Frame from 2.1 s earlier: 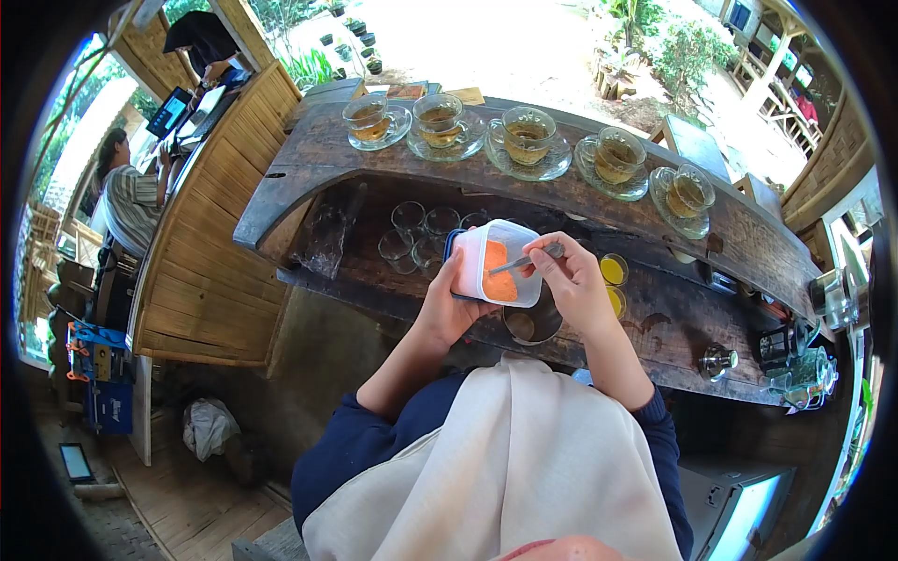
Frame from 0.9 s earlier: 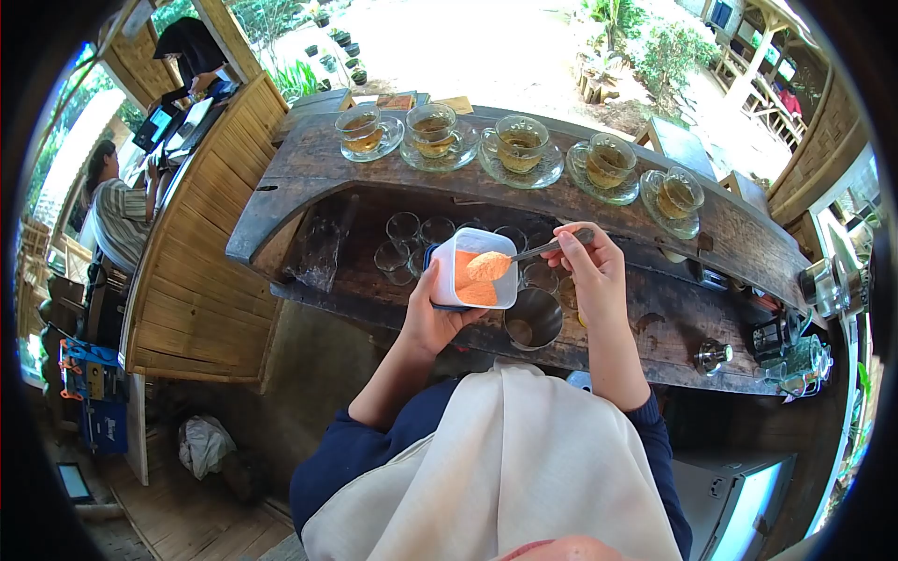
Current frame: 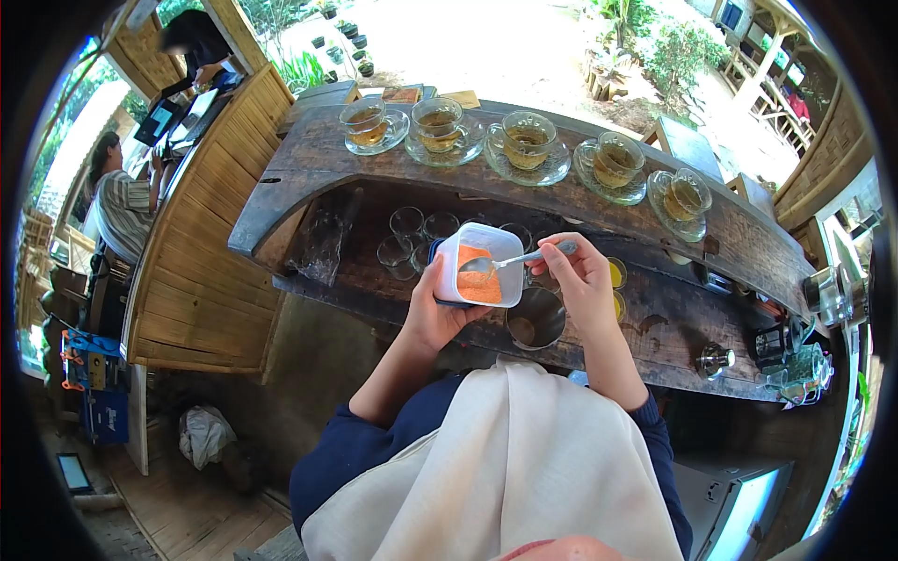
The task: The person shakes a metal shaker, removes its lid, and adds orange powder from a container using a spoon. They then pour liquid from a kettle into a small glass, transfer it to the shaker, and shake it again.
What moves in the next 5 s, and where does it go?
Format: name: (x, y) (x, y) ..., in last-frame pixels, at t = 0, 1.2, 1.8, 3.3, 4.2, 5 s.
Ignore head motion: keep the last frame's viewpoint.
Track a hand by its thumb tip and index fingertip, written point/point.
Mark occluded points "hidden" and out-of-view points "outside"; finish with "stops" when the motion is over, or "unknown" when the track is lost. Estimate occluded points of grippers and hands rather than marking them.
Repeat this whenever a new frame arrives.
blue plastic lid: (435, 257) (440, 256) (439, 255) (442, 301) stops
metal spoon: (515, 259) (520, 268) (510, 273) (493, 267) (501, 267) (503, 286)
right hand: (547, 249)/(538, 244) (546, 262)/(539, 257) (530, 289)/(531, 279) (513, 276)/(510, 263) (525, 268)/(524, 262) (524, 282)/(523, 275)

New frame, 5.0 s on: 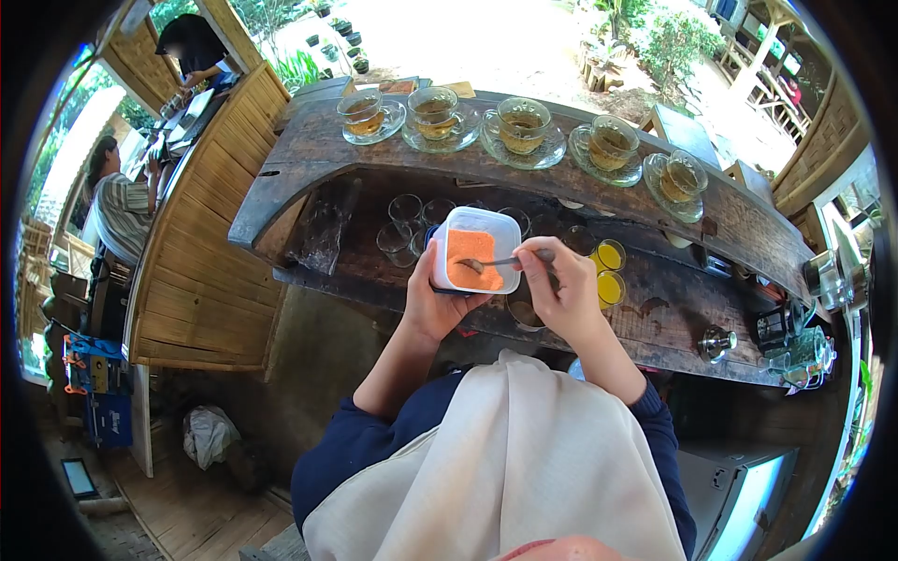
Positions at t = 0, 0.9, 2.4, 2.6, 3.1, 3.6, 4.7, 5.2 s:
clear plastic container of orange powder: (478, 251) (510, 247) (484, 248) (484, 249) (478, 253) stops
blue plastic lid: (438, 286) (461, 222) (438, 238) (436, 238) (430, 242) (430, 241) (433, 240) (434, 278)
metal spoon: (502, 262) (531, 238) (515, 239) (516, 236) (511, 248) (519, 245) (523, 240) (553, 244)
left hand: (426, 242)/(469, 236) (456, 226)/(503, 223) (438, 239)/(477, 234) (434, 240)/(473, 235) (424, 243)/(469, 237) stops
right hand: (522, 258)/(521, 252) (553, 268)/(547, 258) (548, 235)/(537, 229) (545, 234)/(539, 230) (540, 229)/(530, 218) (552, 224)/(541, 214) (561, 221)/(548, 217) (598, 225)/(587, 219)

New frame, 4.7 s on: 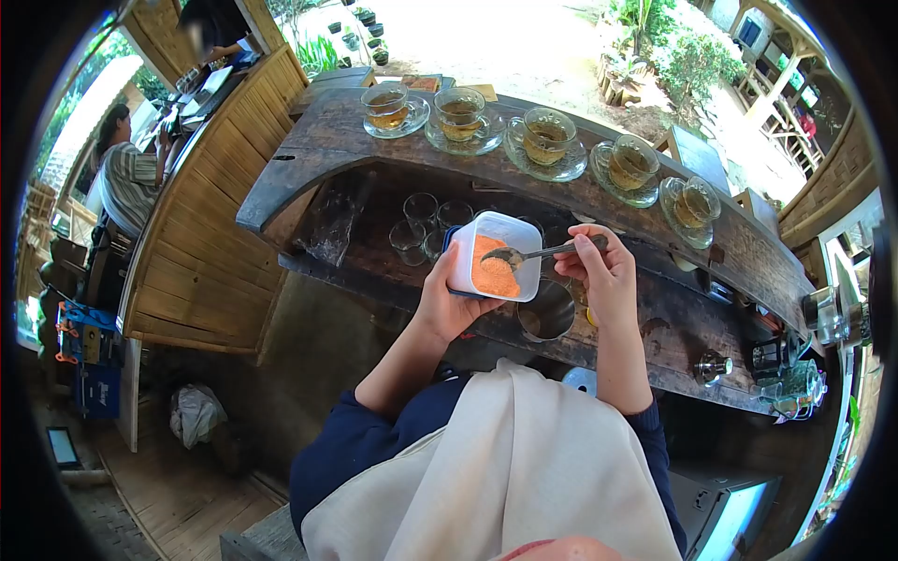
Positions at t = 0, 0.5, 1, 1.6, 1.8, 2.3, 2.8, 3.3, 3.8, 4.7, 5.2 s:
clear plastic container of orange powder: (497, 258) (490, 257) (452, 247) (469, 257) (464, 275) (415, 300) (370, 318) (380, 319) (395, 334) (317, 272) (258, 200)
blue plastic lid: (450, 243) (447, 281) (441, 285) (448, 296) hidden hidden hidden (294, 320) (333, 327) (281, 254) (236, 184)
metal spoon: (542, 252) (570, 259) (585, 306) (572, 274) (559, 248) (455, 230) (383, 253) (381, 260) (380, 266) (325, 216) (322, 230)
left hand: (446, 240)/(491, 240) (441, 241)/(487, 238) (414, 240)/(458, 236) (423, 244)/(475, 236) (412, 257)/(469, 250) (355, 289)/(411, 278) (319, 317)/(352, 289) (309, 368)/(296, 306) (342, 374)/(343, 323) (312, 282)/(240, 265) (253, 203)/(203, 193)
right hand: (581, 237)/(568, 232) (617, 244)/(606, 238) (614, 326)/(615, 318) (605, 292)/(608, 282) (614, 272)/(609, 253) (422, 342)/(452, 278) (354, 371)/(356, 289) (352, 369)/(354, 285) (356, 367)/(357, 288) (289, 296)/(304, 225) (304, 261)/(302, 246)

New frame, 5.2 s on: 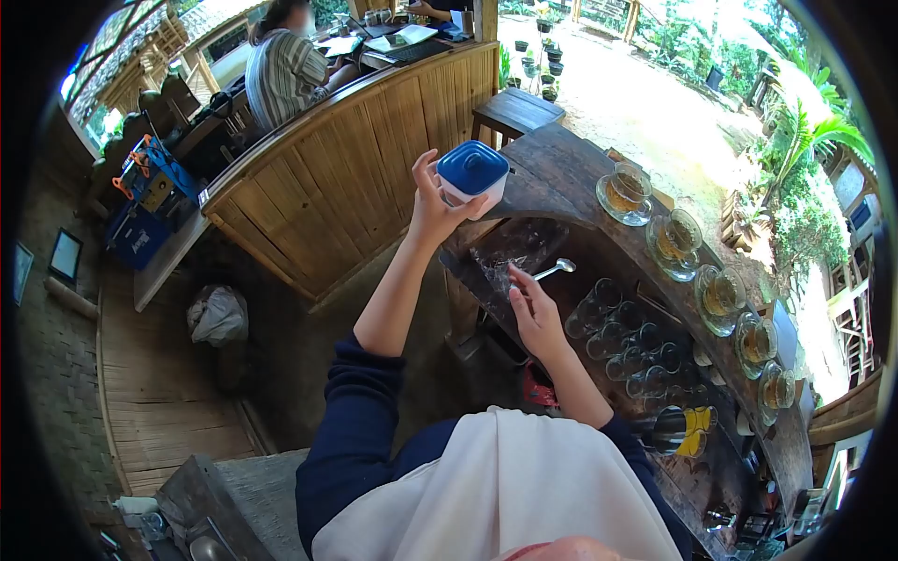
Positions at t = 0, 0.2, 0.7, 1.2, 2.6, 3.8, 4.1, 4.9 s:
metal shaker cup: (661, 429) (661, 429) (661, 429) (661, 429) (661, 429) (662, 427) (648, 430) (632, 452)
clear plastic bag: (511, 257) (511, 257) (511, 257) (514, 256) (529, 244) (524, 250) stops
left hand: (483, 199)/(433, 150) (482, 192)/(440, 144) (524, 283)/(521, 269) (532, 300)/(528, 305) (512, 252)/(512, 239) (623, 446)/(644, 407) (621, 449)/(649, 407) (631, 448)/(656, 426)
right hand: (513, 291)/(511, 273) (512, 295)/(506, 280) (513, 300)/(512, 294) (516, 330)/(524, 323) (497, 277)/(501, 263) (652, 428)/(709, 414) (642, 435)/(701, 425) (625, 449)/(683, 455)

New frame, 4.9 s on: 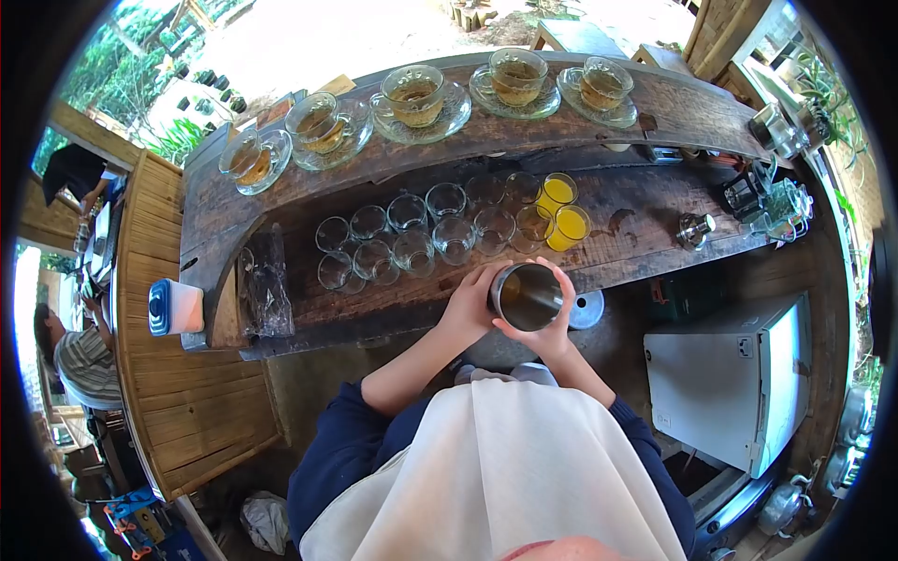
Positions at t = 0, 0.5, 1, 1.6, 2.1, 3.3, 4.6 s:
metal shaker cup: (526, 296) (601, 293) (682, 272) (700, 257) (696, 253) (729, 224) (740, 217)
left hand: (509, 305)/(507, 264) (591, 307)/(584, 271) (649, 292)/(638, 259) (656, 285)/(650, 251) (675, 279)/(674, 239) (715, 248)/(706, 227) (764, 269)/(751, 255)
right hand: (494, 325)/(554, 269) (581, 325)/(621, 264) (672, 301)/(693, 246) (689, 288)/(705, 227) (683, 278)/(688, 240) (736, 254)/(733, 224) (786, 226)/(782, 223)

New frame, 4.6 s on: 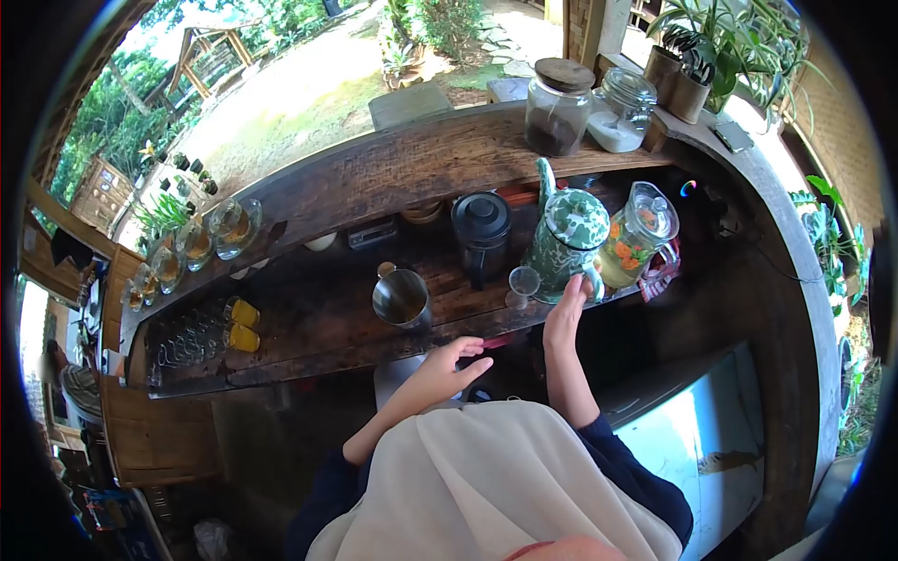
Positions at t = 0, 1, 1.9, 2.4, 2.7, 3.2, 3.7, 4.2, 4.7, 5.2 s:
small clear measuring glass: (522, 286) (524, 293) (439, 323) (436, 326) (425, 331) (419, 343) (430, 347) (429, 352) (430, 351) hidden
green and white marbled kettle: (567, 241) (569, 245) (570, 288) (555, 316) (544, 316) (535, 319) (532, 324) (529, 329) (515, 327) (512, 326)
left hand: (487, 364)/(479, 342) (527, 312)/(522, 292) (456, 351)/(455, 321) (447, 356)/(439, 320) (437, 356)/(428, 323) (424, 362)/(419, 332) (428, 367)/(427, 333) stops
right hand: (575, 276)/(596, 267) (607, 253)/(604, 240) (637, 276)/(630, 270) (635, 295)/(615, 283) (619, 294)/(606, 267) (600, 300)/(601, 264) (585, 306)/(602, 259) (576, 312)/(601, 263) (556, 306)/(583, 260) (549, 307)/(579, 256)

